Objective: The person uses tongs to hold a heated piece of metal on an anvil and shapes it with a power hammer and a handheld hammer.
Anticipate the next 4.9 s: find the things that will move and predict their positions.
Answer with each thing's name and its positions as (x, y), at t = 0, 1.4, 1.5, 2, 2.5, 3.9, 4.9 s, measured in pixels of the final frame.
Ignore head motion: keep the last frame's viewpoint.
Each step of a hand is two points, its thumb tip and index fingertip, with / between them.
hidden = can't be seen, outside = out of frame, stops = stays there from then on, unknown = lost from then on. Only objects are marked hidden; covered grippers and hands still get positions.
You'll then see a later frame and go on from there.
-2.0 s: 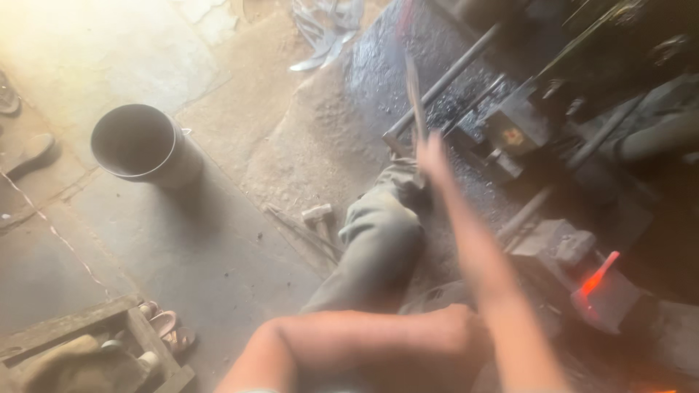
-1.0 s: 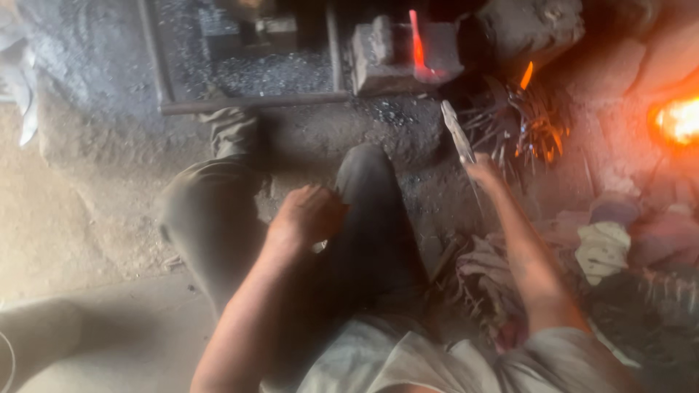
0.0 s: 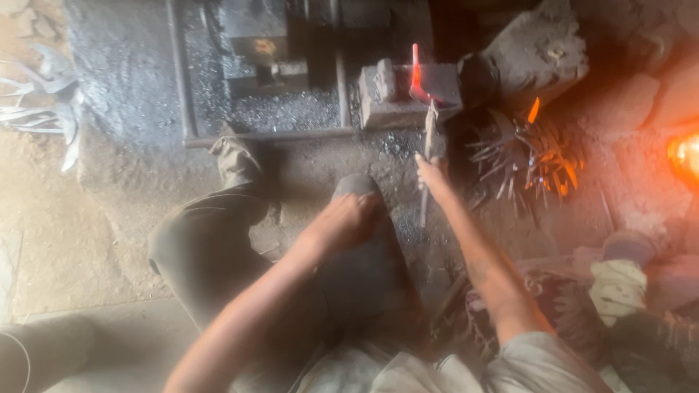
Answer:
long metal tongs: (429, 150) (302, 85) (298, 84) (299, 85) (296, 89) (309, 112) (311, 118)
curved sickle blank with red-hot tang: (416, 82) (277, 26) (272, 23) (275, 18) (283, 20) (299, 46) (289, 31)
left hand: (377, 213)/(367, 212) (324, 129)/(340, 148) (321, 128)/(340, 146) (320, 135)/(338, 151) (320, 137)/(326, 156) (328, 165)/(327, 177) (325, 165)/(338, 184)
right hand: (416, 155)/(419, 168) (302, 102)/(311, 115) (299, 106)/(308, 117) (301, 112)/(309, 123) (307, 98)/(304, 112) (316, 123)/(317, 136) (307, 129)/(312, 143)

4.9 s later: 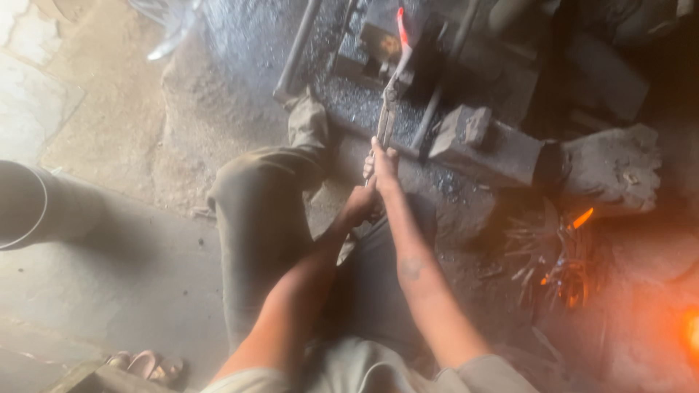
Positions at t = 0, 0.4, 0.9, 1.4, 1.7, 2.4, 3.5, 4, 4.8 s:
long metal tongs: (383, 129) (385, 111) (384, 113) (385, 122) (381, 126) (384, 130) (377, 110) (380, 117) (380, 122)
curved sickle blank with red-hot tang: (405, 46) (411, 57) (409, 57) (403, 39) (396, 45) (407, 51) (405, 50) (407, 58) (405, 63)
left hand: (375, 175)/(377, 198) (376, 169)/(367, 177) (374, 170)/(364, 179) (372, 172)/(372, 199) (374, 177)/(377, 203) (370, 175)/(370, 202) (366, 163)/(360, 174) (368, 167)/(360, 179) (370, 174)/(361, 186)
right hand: (375, 136)/(374, 151) (384, 126)/(380, 137) (383, 129)/(376, 136) (372, 135)/(372, 149) (371, 139)/(371, 154) (373, 139)/(373, 153) (376, 123)/(371, 132) (375, 126)/(371, 140) (378, 133)/(374, 146)

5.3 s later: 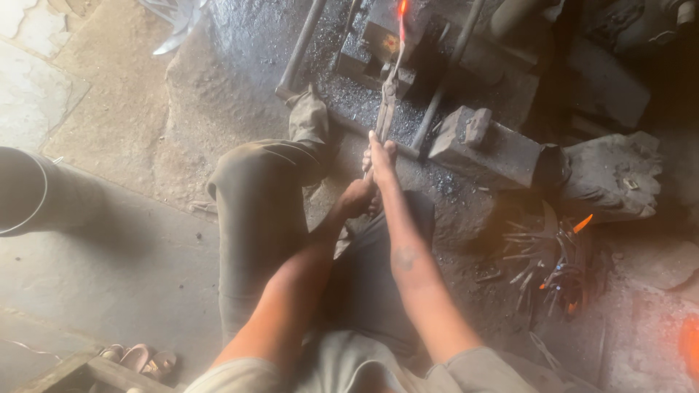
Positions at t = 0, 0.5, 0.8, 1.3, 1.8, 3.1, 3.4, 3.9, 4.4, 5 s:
curved sickle blank with red-hot tang: (402, 42) (408, 56) (409, 41) (408, 49) (415, 48) (408, 44) (411, 65) (410, 40) (415, 59) (399, 48)
left hand: (375, 193)/(375, 184) (373, 174)/(366, 179) (370, 164)/(371, 192) (371, 167)/(369, 189) (373, 165)/(371, 188) (370, 169)/(372, 194) (375, 172)/(367, 182) (372, 164)/(372, 191) (374, 166)/(366, 180) (370, 170)/(373, 196)

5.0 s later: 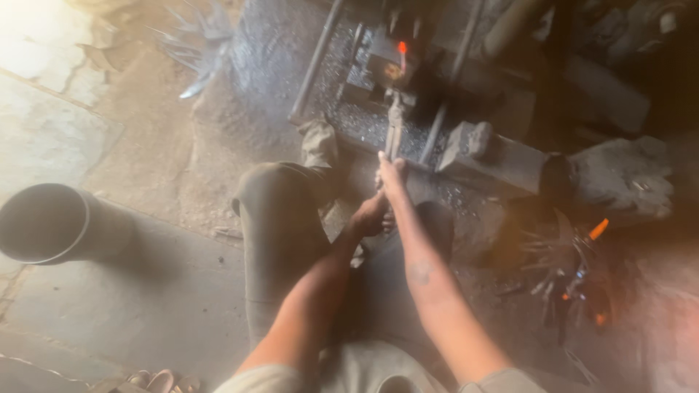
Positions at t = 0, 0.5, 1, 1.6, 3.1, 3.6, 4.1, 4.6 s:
curved sickle blank with red-hot tang: (403, 69) (413, 90) (411, 72) (417, 82) (415, 78) (416, 80) (416, 77) (414, 72)

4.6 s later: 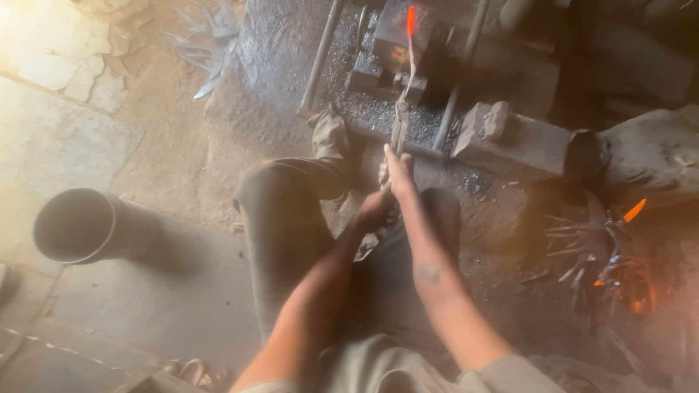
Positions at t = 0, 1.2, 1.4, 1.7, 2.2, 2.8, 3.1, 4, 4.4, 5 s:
curved sickle blank with red-hot tang: (413, 63) (410, 78) (415, 77) (412, 61) (409, 61) (413, 69) (412, 74) (414, 73) (414, 80) (412, 71)
left hand: (391, 182)/(396, 201) (391, 182)/(388, 196) (391, 183)/(386, 193) (394, 172)/(399, 193) (397, 174)/(400, 184) (395, 172)/(397, 196) (393, 175)/(397, 201) (397, 173)/(402, 195) (397, 179)/(398, 198) (398, 183)/(401, 204)
right hand: (385, 145)/(386, 158) (389, 142)/(390, 157) (395, 140)/(394, 153) (390, 138)/(392, 151) (389, 128)/(394, 144) (398, 138)/(396, 153) (394, 140)/(395, 157) (395, 137)/(396, 153) (395, 139)/(396, 154) (393, 149)/(393, 162)

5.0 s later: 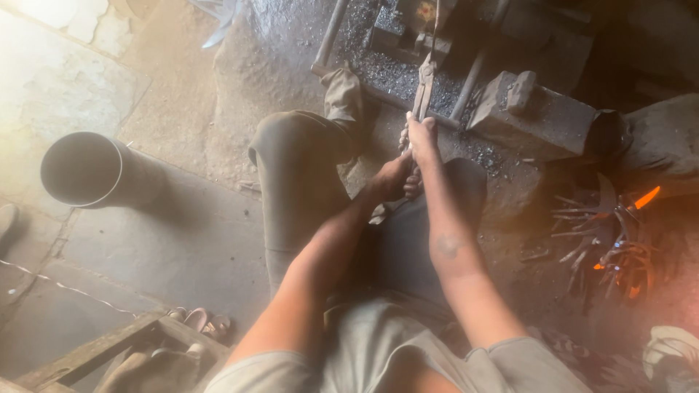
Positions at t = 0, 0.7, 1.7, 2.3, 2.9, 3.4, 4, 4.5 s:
long metal tongs: (422, 99) (413, 99) (284, 17) (478, 129) (547, 193) (523, 185) (498, 95) (431, 59)
curved sickle blank with red-hot tang: (437, 22) (435, 40) hidden hidden hidden hidden hidden hidden
curved sickle blank with red-hot tang: hidden hidden (533, 110) (533, 110) (533, 110) (533, 110) (508, 19) outside
left hand: (412, 149)/(413, 171) (410, 159)/(403, 170) (407, 210)/(393, 205) (414, 211)/(393, 206) (418, 204)/(393, 197) (426, 213)/(406, 207) (473, 138)/(461, 145) (430, 97)/(435, 126)
right hand: (409, 112)/(408, 126) (411, 115)/(410, 125) (293, 43)/(299, 45) (473, 153)/(473, 153) (538, 200)/(538, 203) (509, 195)/(509, 199) (481, 107)/(486, 117) (423, 69)/(421, 82)

